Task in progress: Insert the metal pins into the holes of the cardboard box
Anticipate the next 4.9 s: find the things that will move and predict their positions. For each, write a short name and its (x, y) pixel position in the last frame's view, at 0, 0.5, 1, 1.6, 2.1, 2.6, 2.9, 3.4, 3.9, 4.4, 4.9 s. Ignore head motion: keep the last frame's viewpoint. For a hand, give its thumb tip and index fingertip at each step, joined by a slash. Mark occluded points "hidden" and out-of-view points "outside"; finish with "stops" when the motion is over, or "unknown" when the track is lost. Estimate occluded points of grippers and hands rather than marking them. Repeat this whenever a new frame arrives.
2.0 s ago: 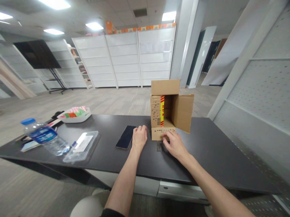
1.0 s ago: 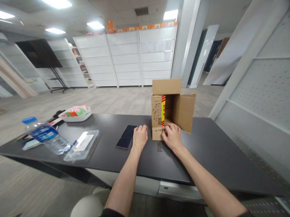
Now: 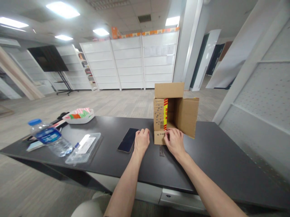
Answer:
thin metal pin: hidden hidden hidden (166, 133) (167, 133) (169, 129) (168, 141) (165, 151) stops
right hand: (167, 134)/(165, 134) (167, 135)/(166, 134) (167, 134)/(166, 134) (168, 134)/(168, 134) (168, 134)/(169, 134) (169, 136)/(169, 138) (170, 145)/(170, 147) (168, 155)/(168, 157) (167, 157)/(167, 160) stops

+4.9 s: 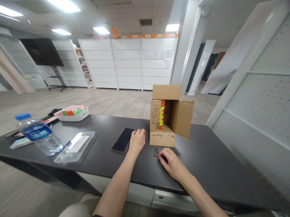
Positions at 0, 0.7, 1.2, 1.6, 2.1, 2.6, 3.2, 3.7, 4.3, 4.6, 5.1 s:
thin metal pin: hidden hidden hidden hidden hidden hidden (162, 134) (164, 132) (165, 135) (163, 151) (160, 152)
right hand: (161, 157)/(160, 160) (165, 138)/(164, 139) (163, 135)/(163, 136) (163, 135)/(163, 136) (164, 135)/(163, 136) (163, 136)/(163, 136) (163, 136)/(162, 135) (165, 134)/(162, 131) (166, 141)/(165, 142) (166, 153)/(165, 156) (164, 157)/(162, 160)

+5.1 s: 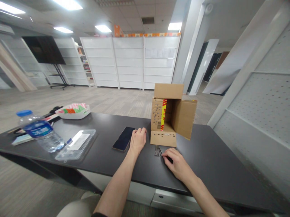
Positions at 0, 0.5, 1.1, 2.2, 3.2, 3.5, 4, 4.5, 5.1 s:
right hand: (165, 157)/(163, 159) (166, 157)/(162, 157) (165, 158)/(161, 157) (166, 158)/(161, 157) (167, 149)/(163, 148) (167, 139)/(164, 139) (167, 137)/(164, 135) stops

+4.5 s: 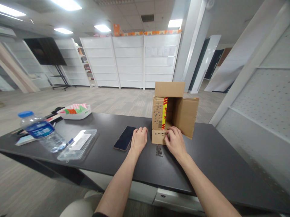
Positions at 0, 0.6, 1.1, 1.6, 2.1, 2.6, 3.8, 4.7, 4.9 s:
thin metal pin: hidden hidden hidden hidden (166, 134) (166, 132) (167, 135) (164, 152) (163, 152)
right hand: (167, 136)/(165, 134) (167, 135)/(166, 134) (167, 135)/(166, 134) (167, 135)/(166, 135) (167, 134)/(165, 134) (167, 133)/(166, 133) (169, 136)/(170, 139) (166, 155)/(166, 157) (166, 156)/(164, 157)

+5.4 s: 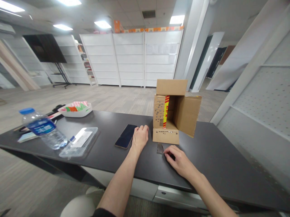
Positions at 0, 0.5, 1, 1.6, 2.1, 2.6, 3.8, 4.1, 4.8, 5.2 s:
right hand: (167, 154)/(165, 156) (167, 154)/(165, 156) (168, 154)/(165, 156) (168, 154)/(166, 155) (171, 139)/(169, 138) (170, 133)/(169, 133) (170, 133)/(170, 134) (170, 133)/(170, 133) (170, 132)/(169, 131) (169, 137)/(168, 138)

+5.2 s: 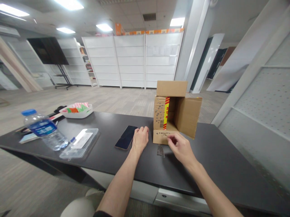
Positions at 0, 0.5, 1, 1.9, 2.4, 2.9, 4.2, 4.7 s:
thin metal pin: (168, 137) (164, 150) stops
right hand: (170, 139)/(168, 140) (168, 155)/(167, 159) (168, 157)/(166, 160) (169, 156)/(167, 159) (169, 156)/(167, 158) (168, 156)/(167, 158) (173, 135)/(171, 135) (173, 134)/(171, 135)

